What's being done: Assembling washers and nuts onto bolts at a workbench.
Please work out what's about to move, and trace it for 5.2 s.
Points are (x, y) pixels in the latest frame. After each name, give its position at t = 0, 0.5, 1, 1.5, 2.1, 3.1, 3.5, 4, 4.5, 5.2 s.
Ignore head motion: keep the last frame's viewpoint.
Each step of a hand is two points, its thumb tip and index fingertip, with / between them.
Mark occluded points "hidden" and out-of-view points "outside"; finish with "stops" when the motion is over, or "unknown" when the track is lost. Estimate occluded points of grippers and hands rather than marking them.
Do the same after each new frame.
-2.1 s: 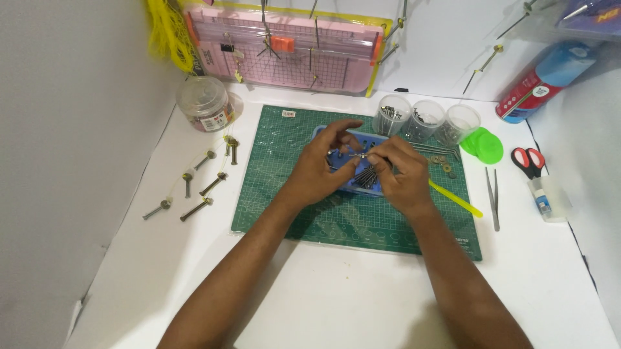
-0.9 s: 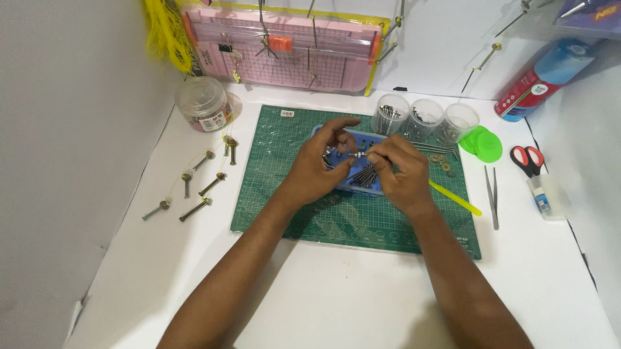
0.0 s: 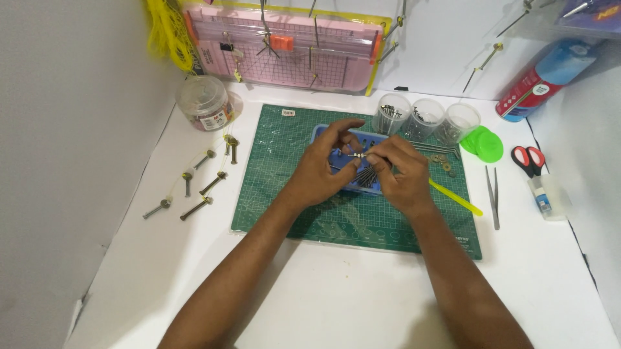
left hand: (357, 166)/(362, 121) (358, 165)/(358, 140) (360, 168)/(357, 151) (359, 167)/(359, 134) (360, 166)/(360, 130) (359, 165)/(359, 131) (363, 172)/(361, 144) (329, 150)/(334, 145) (328, 150)/(329, 151) (327, 143)/(326, 144)

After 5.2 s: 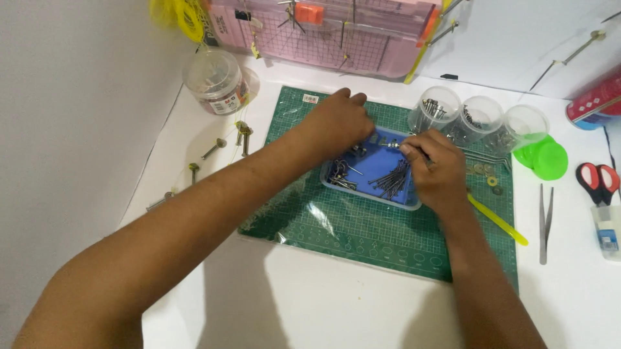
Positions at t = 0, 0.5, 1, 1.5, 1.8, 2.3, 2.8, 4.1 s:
left hand: (355, 136)/(354, 137) (348, 154)/(350, 152) (351, 153)/(351, 153) (353, 148)/(358, 145) (344, 174)/(348, 166) (359, 167)/(364, 162) (359, 169)/(355, 170) (382, 141)/(384, 126)
right hand: (404, 150)/(404, 146) (406, 149)/(405, 146) (405, 148)/(404, 145) (404, 148)/(404, 144) (405, 148)/(406, 143) (403, 146)/(403, 143) (404, 145)/(404, 140) (407, 144)/(412, 136)

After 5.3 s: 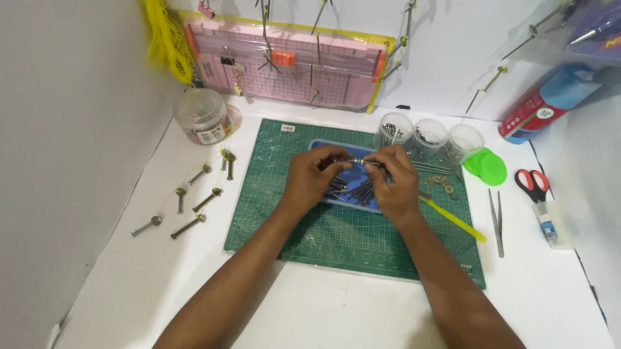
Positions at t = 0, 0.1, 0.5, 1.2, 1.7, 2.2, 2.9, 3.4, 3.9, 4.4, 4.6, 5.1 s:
right hand: (365, 166)/(368, 157) (366, 165)/(369, 158) (368, 165)/(369, 164) (369, 165)/(372, 165) (372, 167)/(372, 164) (371, 166)/(369, 166) (364, 173)/(365, 165) (364, 173)/(368, 173) (368, 169)/(366, 175) (362, 176)/(367, 168) (366, 173)/(370, 168) (370, 171)/(371, 173)

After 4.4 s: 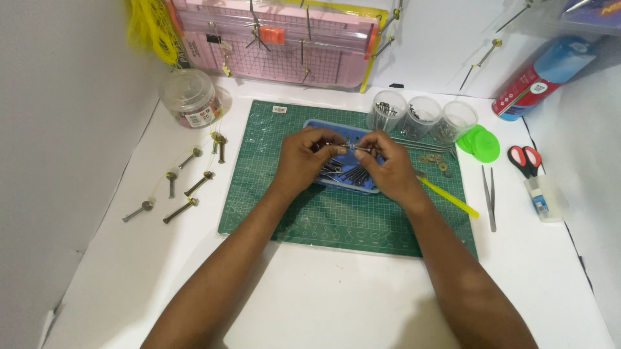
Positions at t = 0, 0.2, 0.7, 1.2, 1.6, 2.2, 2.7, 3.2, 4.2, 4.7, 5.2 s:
right hand: (355, 155)/(360, 148) (359, 153)/(363, 147) (363, 151)/(364, 153) (362, 148)/(364, 151) (366, 148)/(367, 161) (360, 153)/(363, 151) (361, 153)/(363, 159) (363, 149)/(361, 157) (363, 150)/(361, 156) (360, 154)/(361, 150) (364, 148)/(363, 157)

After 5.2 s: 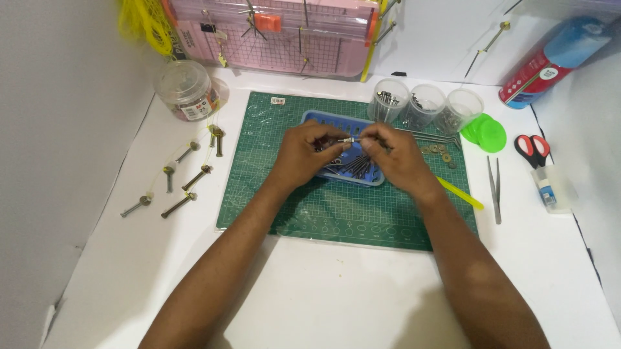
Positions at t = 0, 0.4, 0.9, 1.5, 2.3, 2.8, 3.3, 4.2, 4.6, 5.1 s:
left hand: (347, 150)/(345, 137) (347, 150)/(345, 138) (350, 154)/(349, 137) (349, 152)/(347, 140) (349, 150)/(347, 140) (351, 154)/(349, 130) (346, 147)/(345, 131) (345, 149)/(343, 134) (322, 133)/(324, 112) (321, 136)/(321, 136)
right hand: (365, 139)/(364, 148) (366, 140)/(366, 153) (359, 147)/(362, 143) (362, 144)/(363, 150) (365, 139)/(361, 154) (362, 143)/(360, 148) (359, 148)/(358, 136) (360, 149)/(361, 139) stops

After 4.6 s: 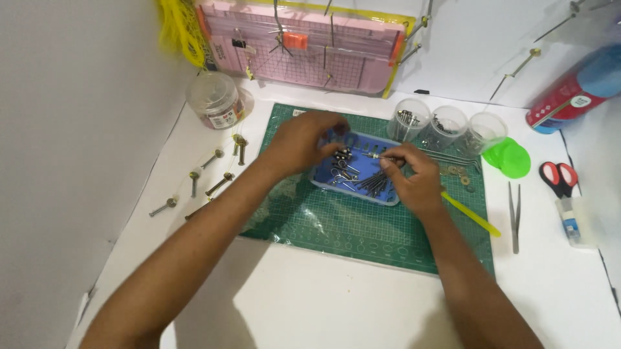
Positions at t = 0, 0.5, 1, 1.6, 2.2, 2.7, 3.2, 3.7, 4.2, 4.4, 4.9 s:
long steel bolt with nuts: (379, 157) (374, 160) (374, 159) (376, 156) (383, 151) (382, 154) (382, 154) (382, 153) (369, 156) (364, 151) (377, 168)
small metal nut: hidden hidden hidden (353, 140) (366, 147) (366, 149) (366, 151) (366, 150) (355, 159) (350, 155) (361, 167)
left hand: (342, 150)/(345, 129) (341, 151)/(341, 151) (335, 144)/(339, 137) (350, 147)/(354, 137) (364, 155)/(366, 140) (364, 156)/(364, 143) (361, 157)/(363, 146) (364, 155)/(366, 145) (352, 164)/(351, 157) (350, 160)/(349, 152) (359, 169)/(361, 157)
right hand: (379, 165)/(383, 158) (376, 167)/(379, 161) (377, 166)/(380, 161) (378, 163)/(382, 159) (384, 157)/(387, 151) (383, 159)/(385, 153) (381, 161)/(385, 155) (385, 159)/(387, 154) (373, 160)/(373, 153) (371, 157)/(370, 148) (383, 174)/(386, 165)

